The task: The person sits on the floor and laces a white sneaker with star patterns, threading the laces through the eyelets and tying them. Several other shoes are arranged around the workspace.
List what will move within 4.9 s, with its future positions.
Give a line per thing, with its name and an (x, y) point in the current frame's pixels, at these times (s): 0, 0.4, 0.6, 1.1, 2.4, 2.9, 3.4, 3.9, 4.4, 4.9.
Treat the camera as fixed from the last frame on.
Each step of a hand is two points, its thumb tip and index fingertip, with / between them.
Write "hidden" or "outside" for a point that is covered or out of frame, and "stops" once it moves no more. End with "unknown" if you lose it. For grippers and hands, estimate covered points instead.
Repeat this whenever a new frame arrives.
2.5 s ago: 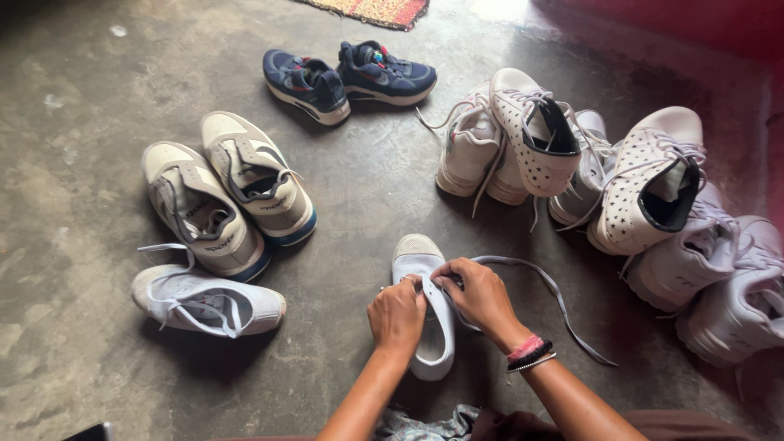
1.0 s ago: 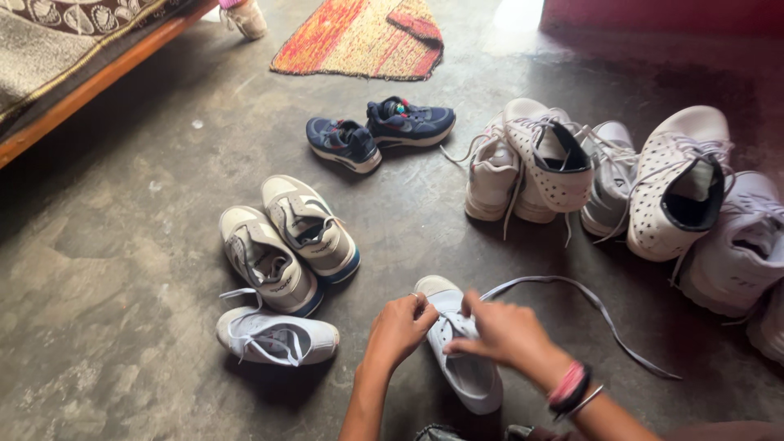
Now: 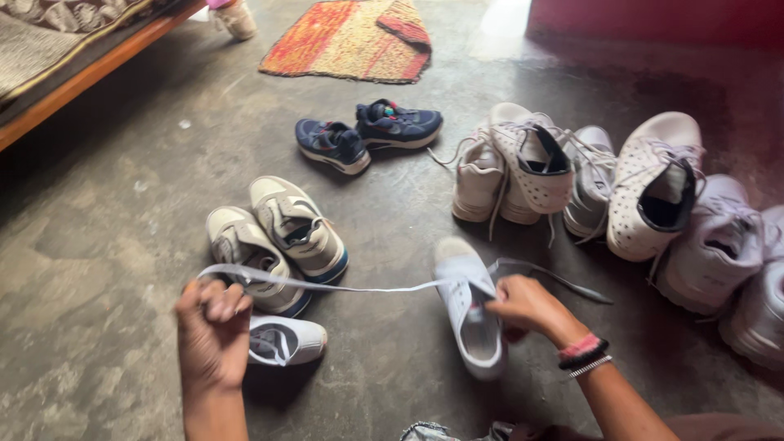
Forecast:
white canvas sneaker: (469, 306) (468, 341) (465, 342) (451, 330) (460, 342) (452, 350) (450, 355) (448, 354) (452, 349) (448, 341)
white shoelace: (355, 289) (351, 286) (351, 286) (456, 258) (501, 293) (499, 288) (496, 293) (495, 292) (502, 289) (501, 288)
left hand: (192, 286)/(203, 302) (231, 289)/(245, 282) (216, 286)/(235, 278) (384, 279)/(388, 274) (465, 342)/(434, 314) (432, 319)/(432, 317) (433, 320)/(434, 317) (432, 320)/(433, 316) (438, 325)/(438, 318) (430, 315)/(432, 311)
right hand: (490, 304)/(506, 310) (462, 282)/(458, 281) (443, 297)/(441, 305) (514, 237)/(487, 267) (511, 248)/(505, 241) (444, 326)/(454, 326) (447, 333)/(462, 331) (447, 331)/(461, 327) (447, 329)/(463, 327) (445, 322)/(459, 317)

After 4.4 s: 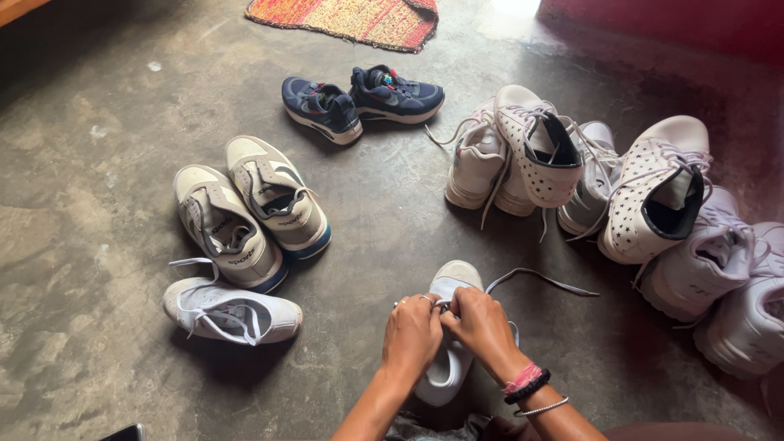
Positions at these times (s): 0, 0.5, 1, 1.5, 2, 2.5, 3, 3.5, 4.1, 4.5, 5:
white canvas sneaker: (448, 333) (445, 325) (444, 324) (444, 323) (448, 320) (443, 322) (446, 321) (438, 318) stops
white shoelace: (505, 277) (504, 276) (505, 273) (504, 273) (494, 268) (369, 269) (342, 280) (399, 292) (408, 270) (385, 253) (387, 255)
left hand: (435, 307)/(436, 300) (428, 296)/(430, 292) (426, 294)/(428, 289) (434, 295)/(429, 287) (435, 293)/(431, 287) (270, 223)/(280, 229) (225, 217)/(228, 217) (399, 234)/(407, 236) (413, 251)/(412, 240) (363, 241)/(360, 225) (342, 237)/(337, 221)
right hand: (444, 312)/(459, 311) (443, 304)/(458, 301) (442, 305)/(456, 303) (444, 302)/(452, 295) (444, 297)/(454, 275) (438, 312)/(445, 263) (457, 282)/(471, 267) (433, 279)/(427, 250) (448, 287)/(429, 264) (481, 266)/(466, 243) (456, 288)/(456, 281)

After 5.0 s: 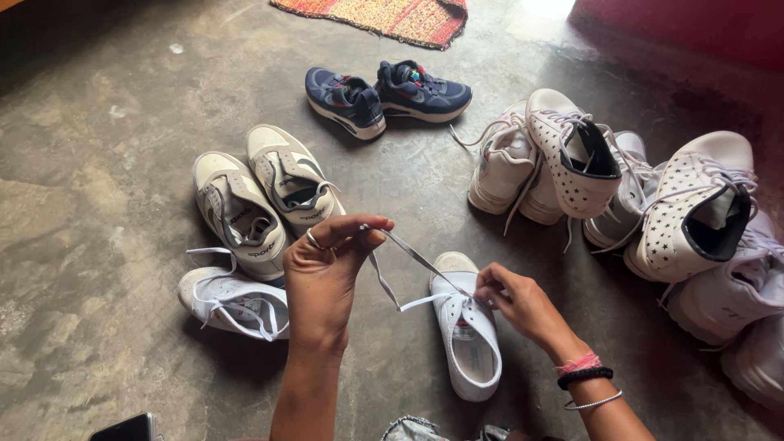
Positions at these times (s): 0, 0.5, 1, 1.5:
white canvas sneaker: (466, 326) (466, 326) (449, 318) (486, 290)
white shoelace: (416, 257) (411, 248) (311, 263) (373, 247)
left hand: (379, 236)/(376, 220) (349, 228)/(343, 214) (216, 215)/(208, 209) (261, 217)/(267, 217)
right hand: (479, 295)/(479, 287) (490, 277)/(489, 268) (481, 320)/(481, 291) (502, 291)/(511, 276)

